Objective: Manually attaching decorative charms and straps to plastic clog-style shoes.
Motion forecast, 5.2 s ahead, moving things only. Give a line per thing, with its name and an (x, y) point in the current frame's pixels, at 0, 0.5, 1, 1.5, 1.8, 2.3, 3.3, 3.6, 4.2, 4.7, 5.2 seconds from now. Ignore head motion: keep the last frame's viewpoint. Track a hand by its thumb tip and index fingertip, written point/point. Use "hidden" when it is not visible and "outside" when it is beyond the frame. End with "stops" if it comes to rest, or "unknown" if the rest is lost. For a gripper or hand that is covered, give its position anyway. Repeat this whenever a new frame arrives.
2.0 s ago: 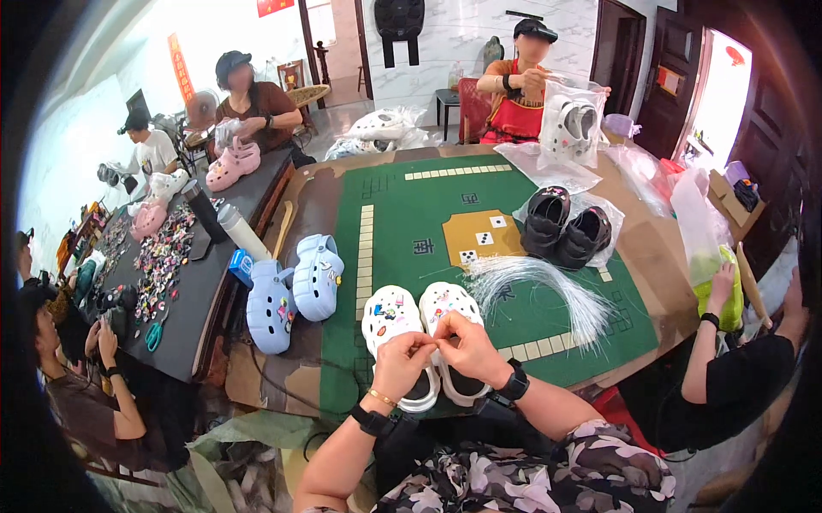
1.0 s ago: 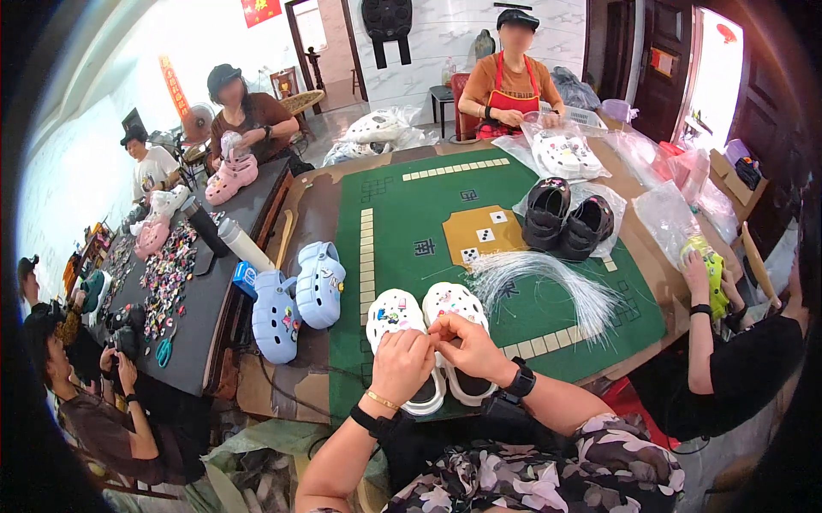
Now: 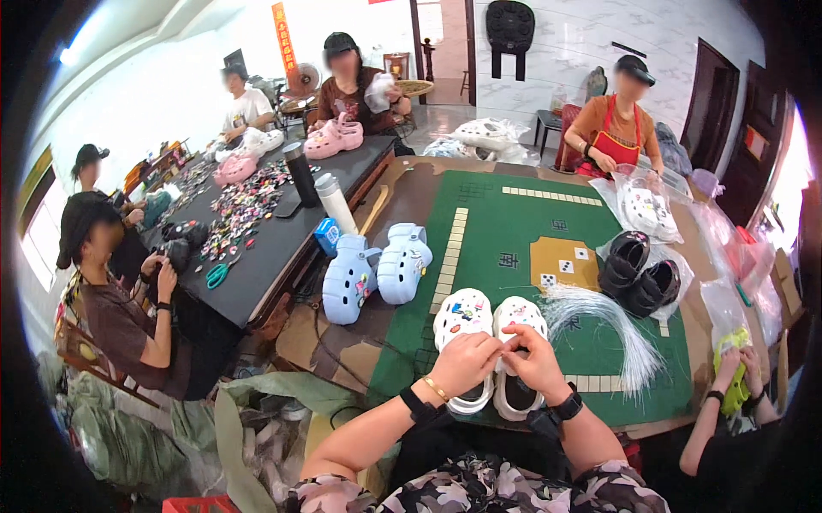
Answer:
light blue clog with charms: (347, 280) (347, 280) (347, 280) (347, 280) (347, 280) (347, 280) (347, 280) (347, 280) (347, 280) (348, 270) (353, 261)
left hand: (497, 354)/(497, 349) (495, 357)/(497, 351) (501, 355)/(501, 351) (499, 361)/(497, 355) (488, 348)/(487, 328) (449, 428)/(445, 365) outside outside unknown
right hand: (503, 355)/(503, 333) (504, 355)/(504, 335) (508, 353)/(507, 331) (507, 357)/(505, 335) (528, 347)/(526, 332) (508, 394)/(505, 387) (500, 394)/(498, 386) (500, 395)/(498, 387) (499, 395)/(496, 388) (498, 391)/(496, 385) (493, 393)/(492, 386)

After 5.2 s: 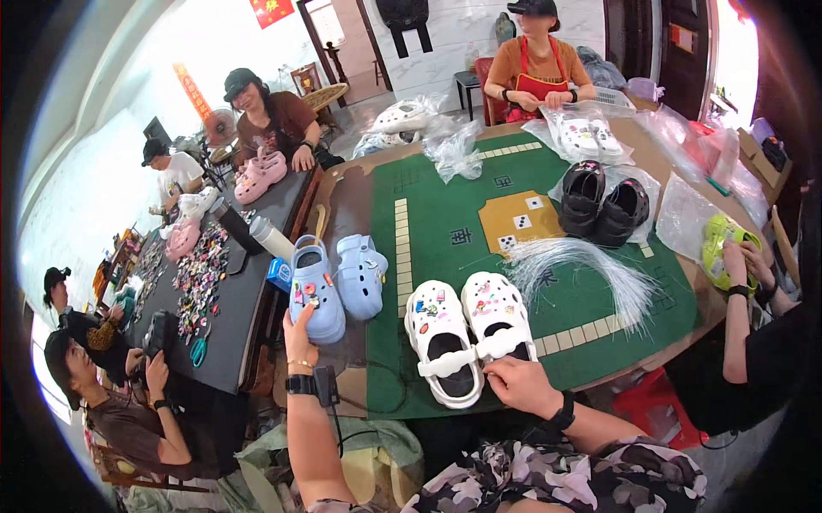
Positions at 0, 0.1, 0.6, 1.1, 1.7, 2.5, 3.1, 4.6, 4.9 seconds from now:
white clog with charms: (442, 342) (442, 342) (442, 342) (442, 342) (442, 342) (442, 342) (447, 355) (503, 213) (503, 213)
white clog with charms: (498, 326) (498, 326) (498, 326) (498, 326) (498, 326) (503, 326) (496, 321) (542, 201) (542, 201)
light blue clog with charms: (315, 290) (331, 277) (356, 246) (334, 268) (356, 252) (339, 266) (361, 260) (504, 330) (503, 339)
light blue clog with charms: (361, 277) (374, 272) (411, 267) (407, 268) (407, 268) (404, 267) (396, 289) (457, 364) (455, 362)
left hand: (314, 306)/(304, 298) (327, 300)/(307, 289) (337, 284)/(330, 262) (309, 283)/(302, 273) (379, 246)/(367, 245) (381, 260)/(373, 253) (369, 281)/(375, 265) (476, 397)/(462, 398) (478, 404)/(464, 387)
right hand: (492, 377)/(489, 371) (497, 375)/(494, 370) (499, 377)/(496, 372) (497, 378)/(495, 373) (494, 378)/(493, 374) (492, 383)/(493, 364) (463, 358)/(472, 352) (522, 355)/(526, 341) (524, 379)/(522, 361)

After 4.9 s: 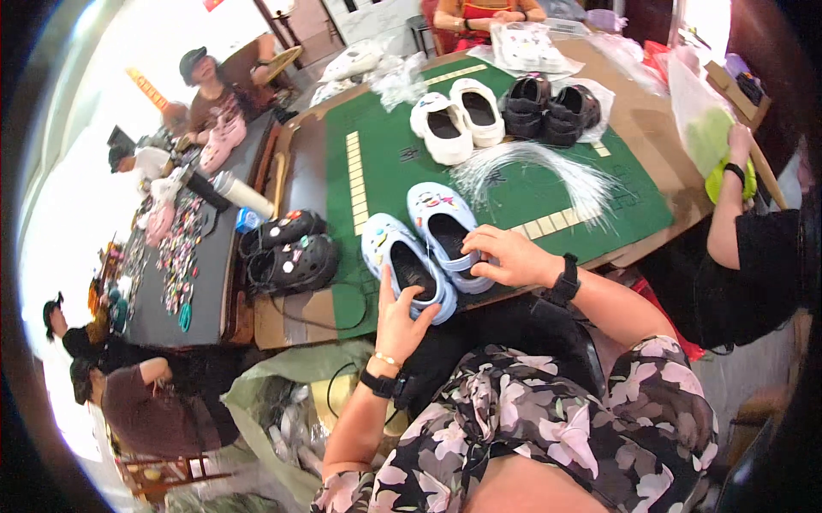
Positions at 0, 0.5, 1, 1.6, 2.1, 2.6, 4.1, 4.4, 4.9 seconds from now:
thin clear plastic tie: hidden (558, 189) (518, 286) (530, 276) (533, 262) (494, 293) (446, 311) (442, 306) (454, 318)
left hand: (437, 308)/(420, 291) (421, 310)/(407, 288) (505, 314)/(510, 288) (519, 291)/(526, 278) (519, 281)/(524, 275) (471, 296)/(477, 292) (405, 285)/(406, 283) (412, 277)/(416, 273) (411, 255)/(420, 254)
right hand: (476, 273)/(471, 255) (556, 208)/(560, 206) (521, 312)/(522, 308) (532, 304)/(534, 306) (540, 224)/(533, 203) (566, 200)/(557, 184) (471, 335)/(484, 336) (457, 325)/(471, 325) (503, 314)/(507, 311)

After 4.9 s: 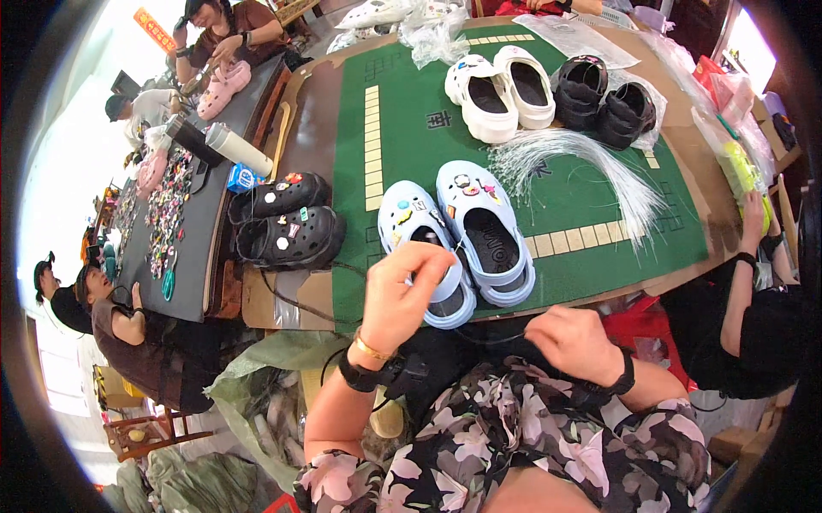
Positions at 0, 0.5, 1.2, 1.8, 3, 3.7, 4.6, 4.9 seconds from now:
thin clear plastic tie: (478, 340) (483, 303) (488, 325) (509, 289) (481, 253) (459, 266) stops
left hand: (437, 260)/(447, 260) (481, 260)/(479, 263) (480, 249)/(479, 251) (505, 247)/(510, 247) (479, 265)/(476, 250) (439, 259)/(446, 260) (436, 263)/(444, 269) unknown
right hand: (530, 337)/(535, 334) (494, 356)/(501, 349) (529, 317)/(533, 310) (529, 300)/(523, 288) (489, 251)/(488, 255) (479, 267)/(473, 263) (474, 273)/(469, 271) (473, 273)/(469, 272)

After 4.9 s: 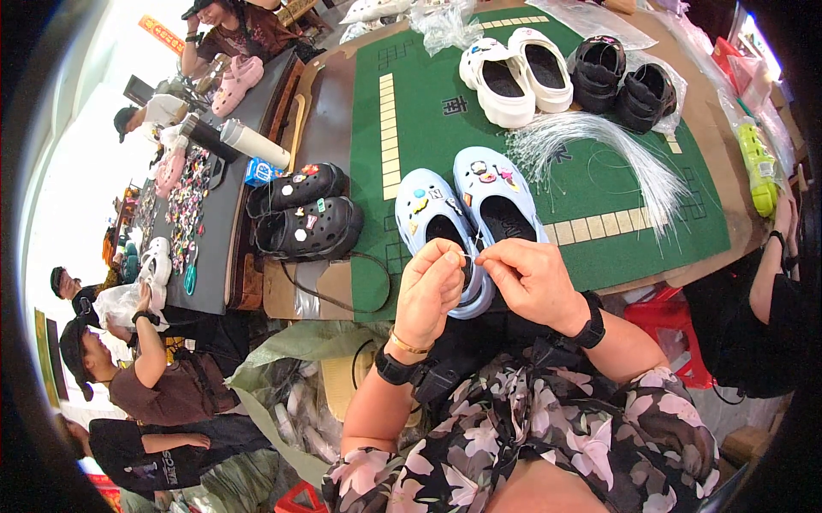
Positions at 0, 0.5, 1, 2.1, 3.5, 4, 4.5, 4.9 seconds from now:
thin clear plastic tie: (470, 259) (470, 259) (470, 260) (475, 261) (472, 252) (479, 263) (474, 267) (486, 264)

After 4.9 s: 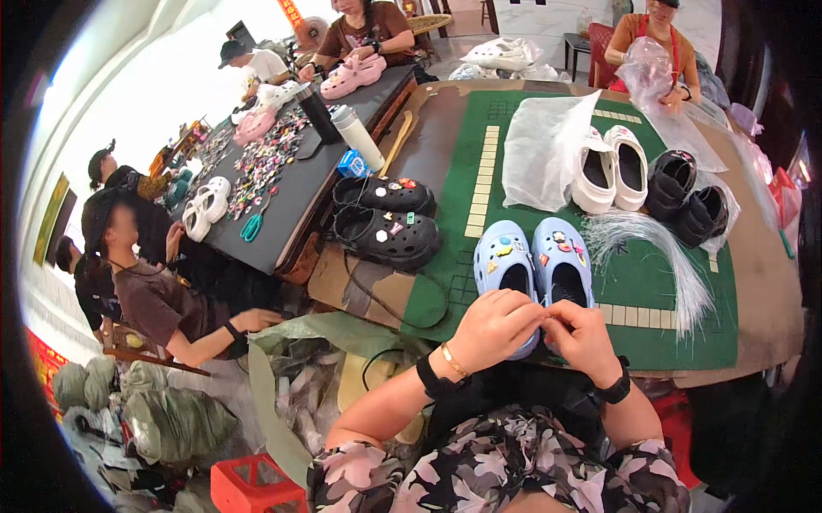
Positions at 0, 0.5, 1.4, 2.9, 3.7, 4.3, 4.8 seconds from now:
light blue clog with charms: (563, 272) (563, 272) (557, 277) (784, 306) stops
light blue clog with charms: (506, 282) (506, 282) (505, 289) (772, 304) stops
black clog with charms: (384, 196) (384, 196) (384, 202) (456, 261) (478, 287) stops
black clog with charms: (387, 237) (387, 237) (384, 243) (512, 272) (532, 283) (535, 290) (535, 290)
thin clear plastic tie: hidden hidden hidden hidden hidden (650, 277) (546, 359)
left hand: (535, 322)/(541, 312) (535, 333)/(535, 322) (345, 233)/(340, 197) (459, 275)/(438, 278) (501, 329)/(508, 303) (498, 327)/(493, 305) (521, 375)/(531, 348)
right hand: (544, 322)/(542, 319) (543, 327)/(542, 323) (521, 346)/(518, 312) (665, 310)/(669, 283) (527, 330)/(537, 304) (641, 296)/(643, 289) (562, 375)/(563, 369)

